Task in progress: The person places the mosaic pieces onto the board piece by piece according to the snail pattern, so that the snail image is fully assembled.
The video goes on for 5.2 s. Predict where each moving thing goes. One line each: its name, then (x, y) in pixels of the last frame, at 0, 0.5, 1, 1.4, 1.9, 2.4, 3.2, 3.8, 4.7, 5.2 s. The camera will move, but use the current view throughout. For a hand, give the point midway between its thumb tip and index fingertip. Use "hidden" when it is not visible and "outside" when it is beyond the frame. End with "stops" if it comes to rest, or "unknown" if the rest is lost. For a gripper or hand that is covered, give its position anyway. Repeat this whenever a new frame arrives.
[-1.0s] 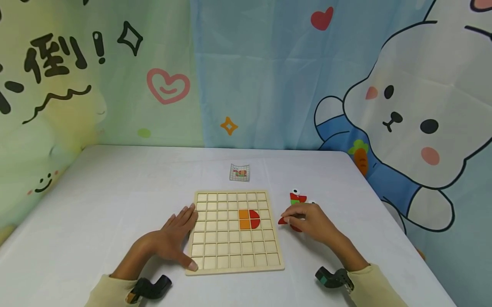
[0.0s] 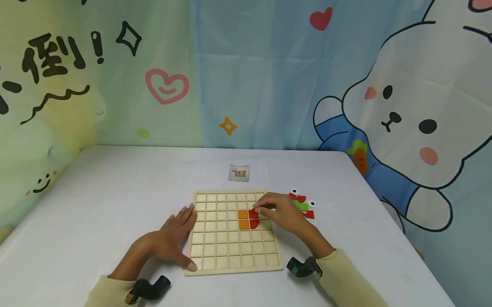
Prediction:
red quarter-circle tile: (253, 211) (241, 209) (232, 213) stops
red quarter-circle tile: (296, 228) (296, 228) (296, 228) (296, 228) (296, 228) (296, 228) (296, 228) (295, 227) (296, 224) (287, 218)
right hand: (260, 207) (249, 204) (238, 207) (238, 210) (239, 210) (254, 200) (280, 212) (295, 222) (298, 223) (290, 217)

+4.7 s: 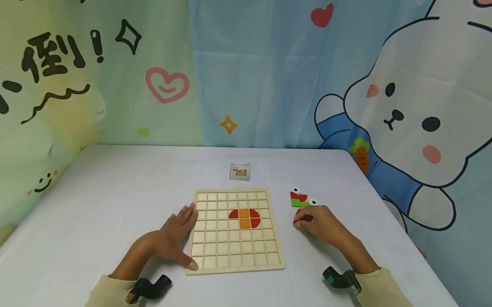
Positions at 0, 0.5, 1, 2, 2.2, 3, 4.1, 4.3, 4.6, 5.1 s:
red quarter-circle tile: (297, 223) (288, 217) (273, 220) (242, 217) (237, 219) (234, 223) stops
right hand: (299, 222) (291, 216) (276, 219) (249, 213) (243, 215) (241, 218) (241, 221) (241, 219) (244, 215) (262, 213)

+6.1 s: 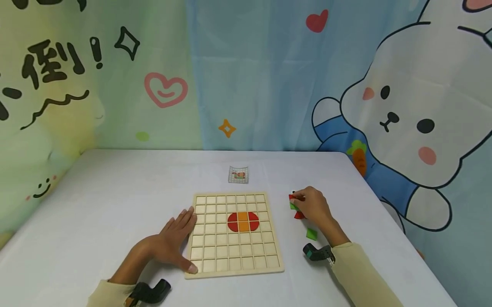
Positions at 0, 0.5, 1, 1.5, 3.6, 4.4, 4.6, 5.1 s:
red quarter-circle tile: (292, 197) (291, 197) (290, 197) (287, 196) (255, 236) stops
right hand: (297, 197) (296, 195) (294, 195) (293, 193) (260, 233) (286, 229) (294, 230) (307, 230)

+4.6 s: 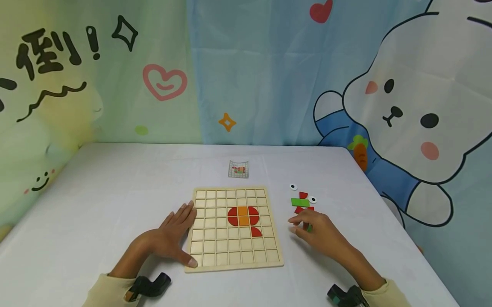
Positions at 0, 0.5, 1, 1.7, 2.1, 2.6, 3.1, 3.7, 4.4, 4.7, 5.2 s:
green square tile: (310, 228) (310, 228) (311, 227) (299, 228) (289, 228) (271, 229) (252, 232) (245, 232) stops
right hand: (295, 225) (308, 225) (312, 226) (300, 227) (290, 227) (272, 226) (254, 229) (247, 230) (247, 230) (255, 220) (277, 207)

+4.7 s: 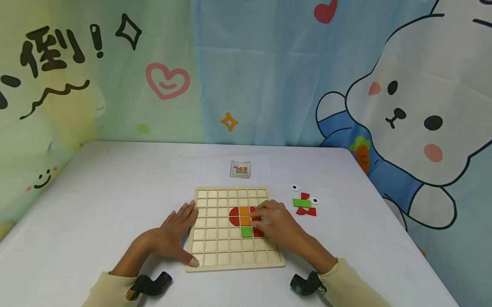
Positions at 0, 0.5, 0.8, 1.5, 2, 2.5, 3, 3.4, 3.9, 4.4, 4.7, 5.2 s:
green square tile: (298, 203) (298, 203) (298, 203) (294, 202) (280, 204) (256, 219) (235, 230) stops
right hand: (256, 220) (278, 207) (293, 201) (294, 200) (280, 204) (257, 218) (237, 229) (235, 231) (236, 228) (259, 219) (279, 210) (301, 209)

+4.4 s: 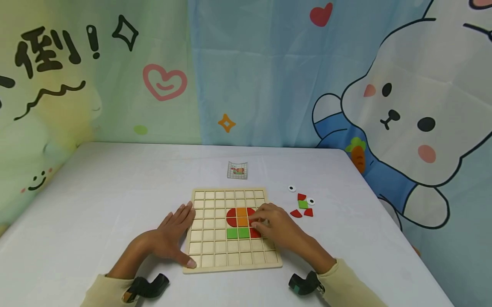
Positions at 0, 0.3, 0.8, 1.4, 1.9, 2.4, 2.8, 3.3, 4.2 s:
red quarter-circle tile: (296, 213) (296, 213) (296, 213) (295, 213) (295, 213) (287, 215) (270, 215) (247, 220) (221, 234)
right hand: (257, 220) (276, 211) (297, 209) (298, 210) (298, 213) (290, 213) (273, 213) (250, 218) (226, 229)

